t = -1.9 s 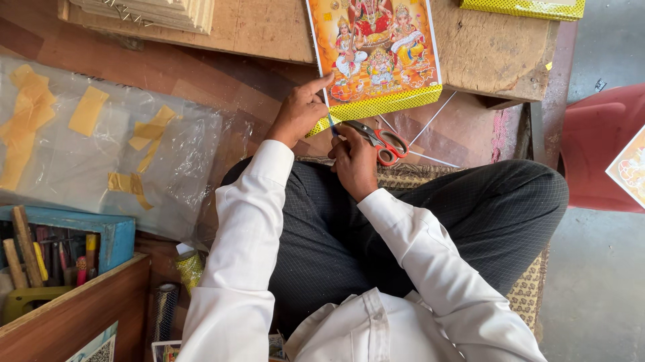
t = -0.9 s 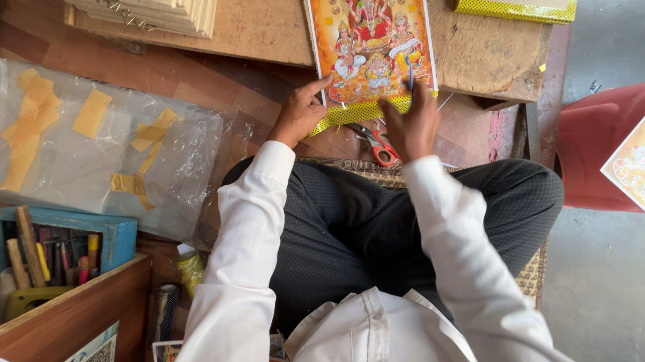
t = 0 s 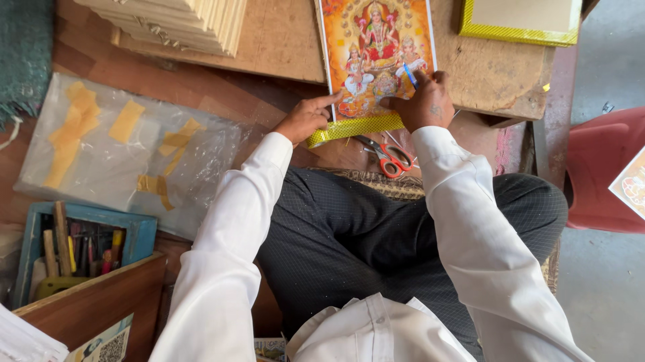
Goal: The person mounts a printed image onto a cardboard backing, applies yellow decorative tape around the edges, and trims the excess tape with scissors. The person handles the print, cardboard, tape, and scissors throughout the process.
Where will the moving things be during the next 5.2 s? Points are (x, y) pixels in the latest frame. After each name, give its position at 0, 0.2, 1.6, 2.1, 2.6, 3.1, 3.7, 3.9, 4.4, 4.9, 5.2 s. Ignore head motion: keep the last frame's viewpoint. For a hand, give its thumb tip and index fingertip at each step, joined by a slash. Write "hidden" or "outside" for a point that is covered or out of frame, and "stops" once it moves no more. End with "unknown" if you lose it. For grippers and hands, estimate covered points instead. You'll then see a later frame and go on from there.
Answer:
cardboard backing board: (322, 50) (321, 35) (320, 40) stops
yellow patterned tape strip: (368, 125) (368, 123) (390, 114) (407, 110) (380, 120) (382, 120) (407, 110) stops
red-handled scissors: (386, 155) (386, 155) (386, 155) (372, 145) (387, 156) (387, 156) (394, 154) (396, 155) (387, 154) (396, 152) (385, 153)
blue pen: (410, 75) (409, 72) (421, 66) (374, 137) (397, 80) (397, 77) (366, 139) (363, 141) (378, 158) (365, 142) (383, 156)
left hand: (328, 124)/(345, 91) (330, 120)/(348, 85) (353, 120)/(355, 83) (352, 124)/(357, 88) (355, 126)/(357, 87) (353, 128)/(365, 100) stops
right hand: (380, 105)/(416, 72) (380, 103)/(413, 70) (394, 91)/(424, 53) (375, 147)/(371, 143) (374, 102)/(412, 68) (376, 104)/(408, 60) (368, 150)/(365, 127) (366, 149)/(362, 128) (383, 174)/(378, 154) (369, 151)/(361, 132) (394, 163)/(390, 147)

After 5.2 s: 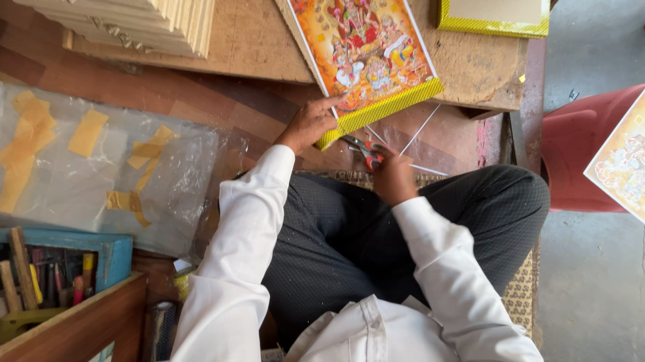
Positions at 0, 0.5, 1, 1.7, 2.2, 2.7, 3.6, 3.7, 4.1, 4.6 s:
colorful deity print: (361, 41) (358, 41) (356, 43) (356, 46) (353, 75) stops
yellow patterned tape strip: (388, 106) (378, 110) (359, 118) (380, 115) (355, 147) (358, 145) stops
yellow tape roll: (324, 141) (323, 140) (286, 85) (238, 52) stops
blue pen: (367, 154) (469, 84) stops
left hand: (333, 124)/(346, 96) (334, 124)/(348, 95) (288, 91)/(281, 34) (322, 86)/(302, 69) (310, 86)/(297, 71) (311, 87)/(295, 74) (307, 84)/(303, 78) stops
right hand: (377, 160)/(373, 144) (408, 75)/(430, 53) (360, 103)/(389, 71) (397, 53)/(428, 23) (397, 97)/(411, 83) (399, 76)/(405, 71) (408, 74)/(406, 74) stops

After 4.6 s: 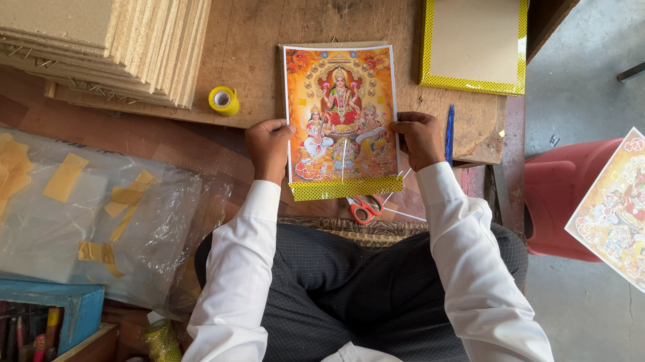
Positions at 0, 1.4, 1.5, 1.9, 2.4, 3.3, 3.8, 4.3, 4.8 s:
right hand: (393, 123)/(390, 118) (395, 117)/(395, 113) (395, 116)/(395, 113) (391, 115)/(394, 108) stops

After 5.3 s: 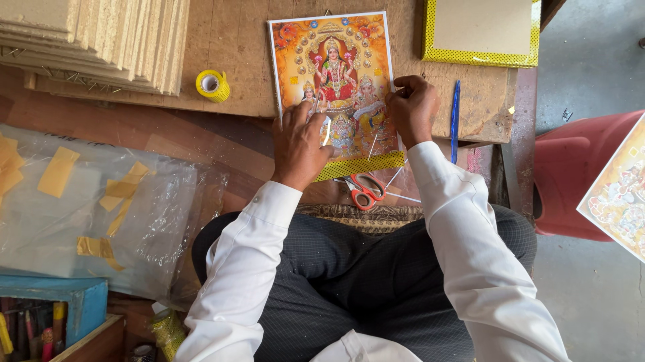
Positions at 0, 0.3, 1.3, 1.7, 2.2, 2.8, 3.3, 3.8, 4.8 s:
left hand: (331, 149)/(322, 115) (336, 158)/(323, 119) (337, 159)/(326, 113) (337, 160)/(325, 115) (317, 116)/(291, 88) (291, 103)/(277, 76) (351, 134)/(348, 110) (368, 146)/(353, 115) (385, 134)/(357, 80)
right hand: (391, 96)/(397, 83) (389, 96)/(393, 82) (376, 158)/(388, 129) (373, 159)/(387, 130) (384, 134)/(409, 107) (379, 106)/(388, 75) (407, 146)/(406, 151) (398, 156)/(397, 157) (387, 157)/(386, 156)

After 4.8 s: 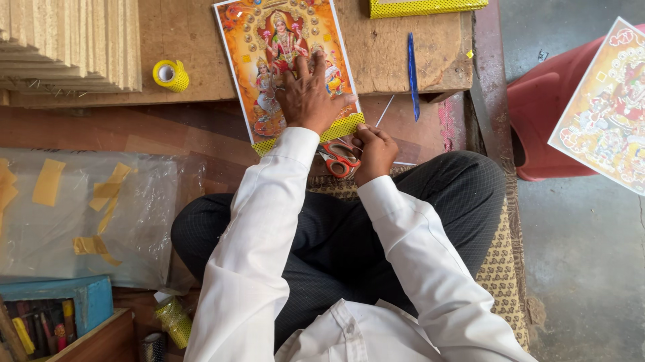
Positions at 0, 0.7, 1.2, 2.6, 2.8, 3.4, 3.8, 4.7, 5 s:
yellow patterned tape strip: (331, 131) (335, 119) (332, 113) (308, 101) (308, 101) (306, 95) (315, 105) (324, 137) (320, 141)
left hand: (354, 102)/(317, 52) (324, 125)/(319, 124) (320, 114)/(319, 111) (307, 98)/(303, 97) (306, 100)/(300, 104) (302, 93)/(297, 98) (311, 104)/(304, 107) (312, 115)/(308, 99) (285, 130)/(275, 94)
right hand: (361, 125)/(361, 125) (363, 115)/(361, 111) (361, 111)/(363, 105) (359, 116)/(362, 116) (360, 114)/(363, 114) (314, 133)/(311, 118) (321, 129)/(318, 117) (361, 118)/(365, 115) (367, 123)/(370, 120)

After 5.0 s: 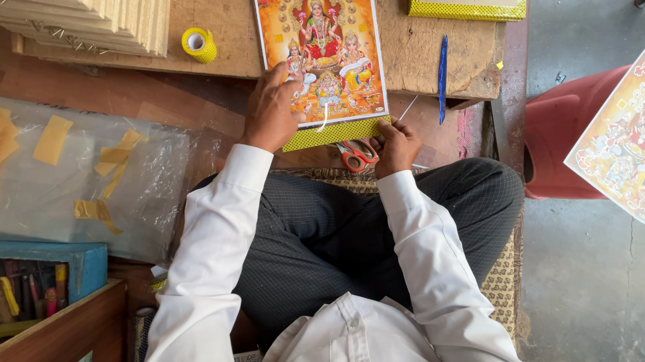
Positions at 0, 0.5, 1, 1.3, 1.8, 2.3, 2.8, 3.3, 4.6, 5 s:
left hand: (304, 117)/(299, 79) (299, 130)/(290, 98) (291, 118)/(286, 90) (303, 124)/(287, 88) (310, 121)/(288, 88) (279, 95)/(271, 86) (276, 99)/(269, 82) (275, 101)/(268, 82) (308, 127)/(289, 92) (310, 125)/(288, 87)
right hand: (384, 121)/(387, 119) (383, 120)/(394, 108) (386, 116)/(392, 105) (384, 115)/(390, 102) (389, 118)/(387, 104) (392, 103)/(397, 95) (384, 105)/(389, 95) (383, 102)/(388, 94) (368, 116)/(376, 90) (367, 117)/(377, 90)

